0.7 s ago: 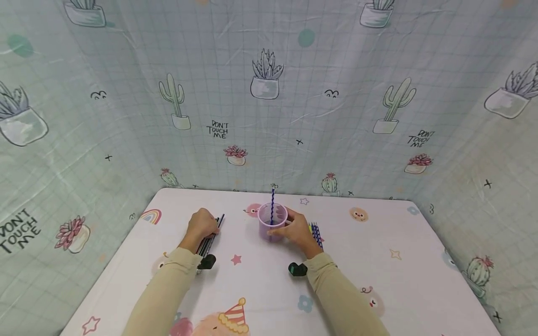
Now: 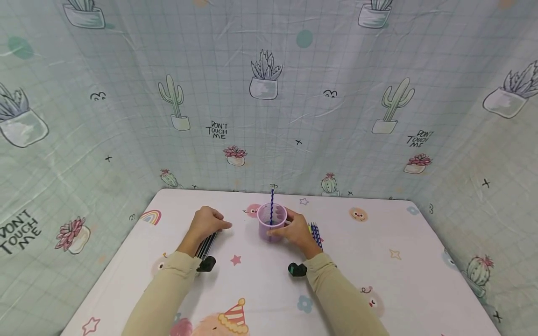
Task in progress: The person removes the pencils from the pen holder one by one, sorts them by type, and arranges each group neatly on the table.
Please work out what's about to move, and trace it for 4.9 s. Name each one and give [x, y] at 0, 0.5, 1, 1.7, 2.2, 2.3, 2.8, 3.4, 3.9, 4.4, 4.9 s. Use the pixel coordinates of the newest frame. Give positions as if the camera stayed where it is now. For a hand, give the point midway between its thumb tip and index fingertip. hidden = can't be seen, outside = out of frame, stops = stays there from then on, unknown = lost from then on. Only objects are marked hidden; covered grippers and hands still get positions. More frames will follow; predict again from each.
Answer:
blue dotted pencil: [272, 212] [272, 212] [272, 212] [272, 212] [272, 212] [272, 212] [272, 212] [271, 210] [277, 200] [295, 192] [316, 202]
left hand: [225, 224] [249, 214] [266, 213] stops

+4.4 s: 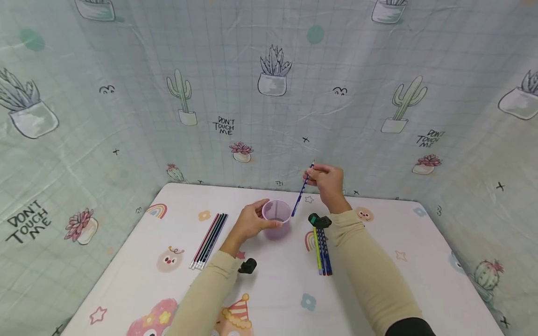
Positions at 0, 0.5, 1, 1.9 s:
blue dotted pencil: [302, 190] [323, 201] [328, 220] [331, 249]
right hand: [307, 169] [324, 181] [328, 196] [324, 227]

